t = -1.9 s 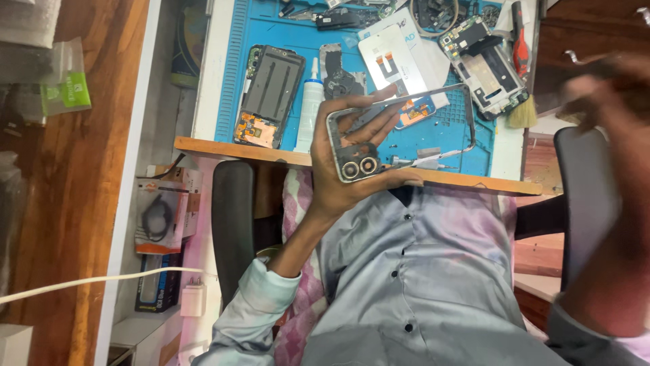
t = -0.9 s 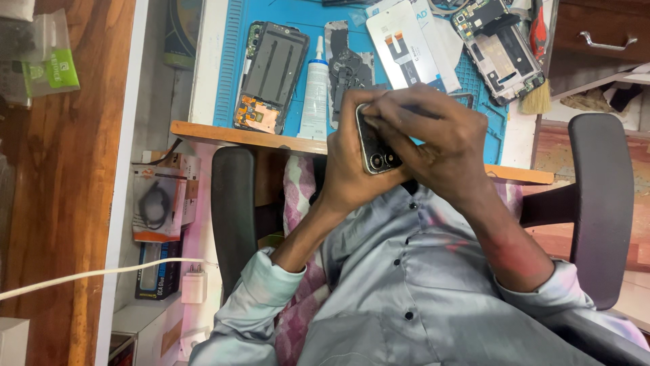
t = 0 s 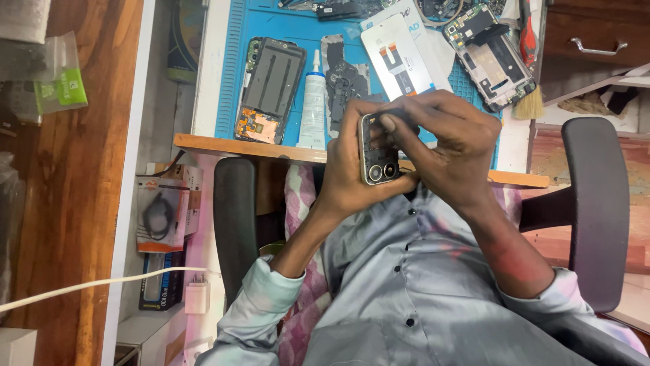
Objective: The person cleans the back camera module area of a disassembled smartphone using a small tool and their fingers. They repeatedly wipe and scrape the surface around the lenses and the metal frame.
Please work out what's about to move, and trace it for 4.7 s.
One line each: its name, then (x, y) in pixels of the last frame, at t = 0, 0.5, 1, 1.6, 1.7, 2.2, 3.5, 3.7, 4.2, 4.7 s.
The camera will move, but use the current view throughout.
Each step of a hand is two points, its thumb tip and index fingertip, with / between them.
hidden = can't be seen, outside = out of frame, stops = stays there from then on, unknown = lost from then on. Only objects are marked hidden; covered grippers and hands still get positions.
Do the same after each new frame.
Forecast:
left hand: (418, 174)/(384, 117) (416, 176)/(381, 113) (415, 173)/(381, 114) (413, 174)/(380, 114) (414, 176)/(384, 114) (414, 174)/(379, 113) (408, 177)/(382, 115) stops
right hand: (388, 120)/(392, 103) (382, 133)/(382, 118) (376, 137)/(380, 123) (379, 141)/(379, 127) (381, 139)/(380, 124) (375, 141)/(374, 127) (380, 137)/(377, 123) (376, 146)/(372, 134) stops

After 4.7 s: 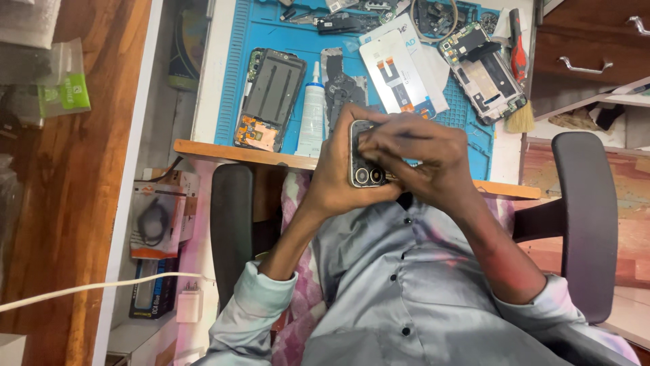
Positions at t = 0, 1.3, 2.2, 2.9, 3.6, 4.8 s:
phone frame with two camera lenses: (386, 156) (374, 192) (373, 190) (374, 194) (374, 192) (366, 175)
left hand: (401, 187)/(382, 122) (333, 123)/(396, 155) (327, 120)/(397, 104) (341, 123)/(396, 143) (339, 118)/(413, 111) (327, 110)/(390, 106)
right hand: (373, 152)/(368, 141) (380, 132)/(376, 121) (385, 136)/(384, 123) (390, 148)/(385, 134) (571, 129)/(569, 129) (450, 113)/(448, 111)

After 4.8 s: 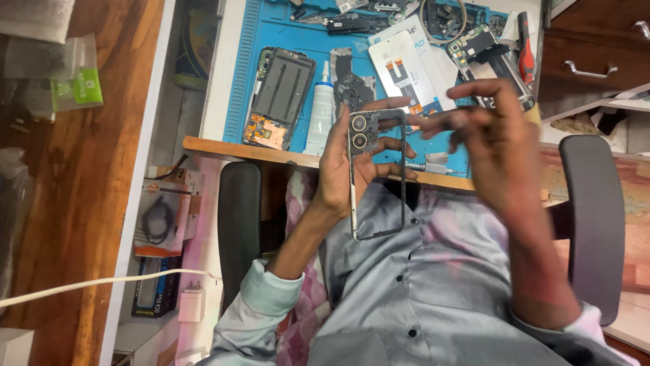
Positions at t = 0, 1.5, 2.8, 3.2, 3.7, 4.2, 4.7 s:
right hand: (464, 111)/(462, 109) (389, 124)/(396, 112) (383, 124)/(387, 113) (384, 133)/(382, 122) (386, 127)/(387, 113) (381, 133)/(380, 122) (378, 137)/(379, 127)

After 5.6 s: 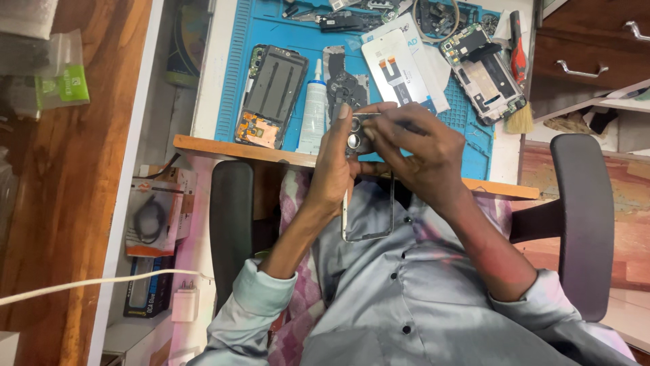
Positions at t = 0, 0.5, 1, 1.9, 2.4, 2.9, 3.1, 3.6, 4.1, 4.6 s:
right hand: (372, 133)/(371, 120) (375, 133)/(375, 120) (380, 123)/(378, 104) (380, 135)/(379, 121) (386, 129)/(386, 114) (380, 144)/(379, 130) (385, 135)/(386, 122) (379, 143)/(377, 131) (391, 129)/(385, 112) (386, 131)/(386, 114)

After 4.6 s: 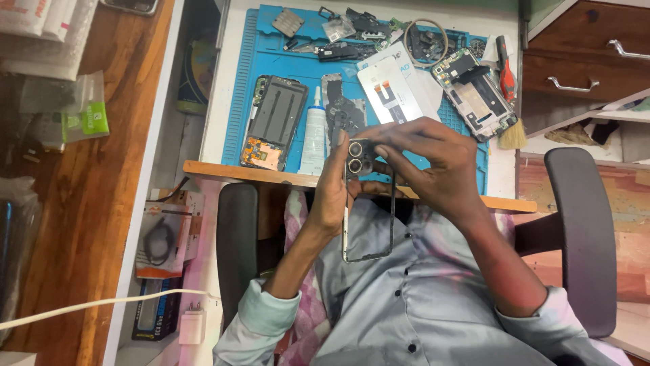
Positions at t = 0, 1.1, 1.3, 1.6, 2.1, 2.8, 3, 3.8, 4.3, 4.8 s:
left hand: (338, 133)/(390, 133) (338, 136)/(384, 128) (341, 136)/(386, 130) (341, 140)/(381, 134) (345, 141)/(381, 140) (340, 139)/(379, 134) (343, 138)/(380, 133) (341, 137)/(379, 135) (340, 138)/(387, 133) (342, 144)/(372, 138)

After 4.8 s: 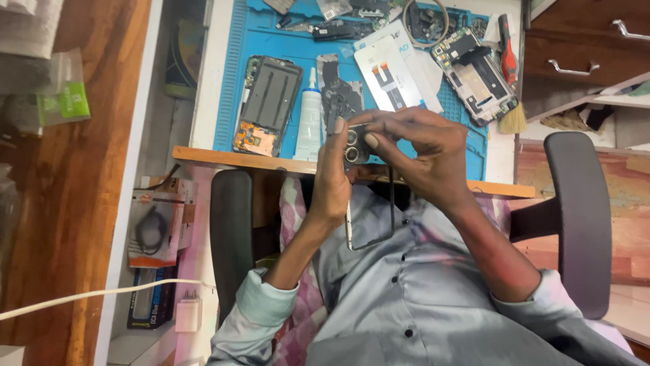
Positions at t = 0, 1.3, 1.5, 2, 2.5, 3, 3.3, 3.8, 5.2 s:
left hand: (337, 129)/(369, 123) (339, 130)/(380, 120) (340, 130)/(381, 120) (331, 132)/(381, 114) (335, 132)/(382, 118) (318, 123)/(374, 108) (312, 119)/(368, 104) (319, 130)/(377, 108) (321, 123)/(368, 117)
right hand: (369, 136)/(366, 120) (374, 138)/(374, 124) (376, 133)/(377, 116) (380, 139)/(384, 118) (378, 134)/(382, 119) (521, 85)/(505, 93) (595, 129)/(591, 135) (524, 89)/(521, 80) (364, 160)/(359, 148)

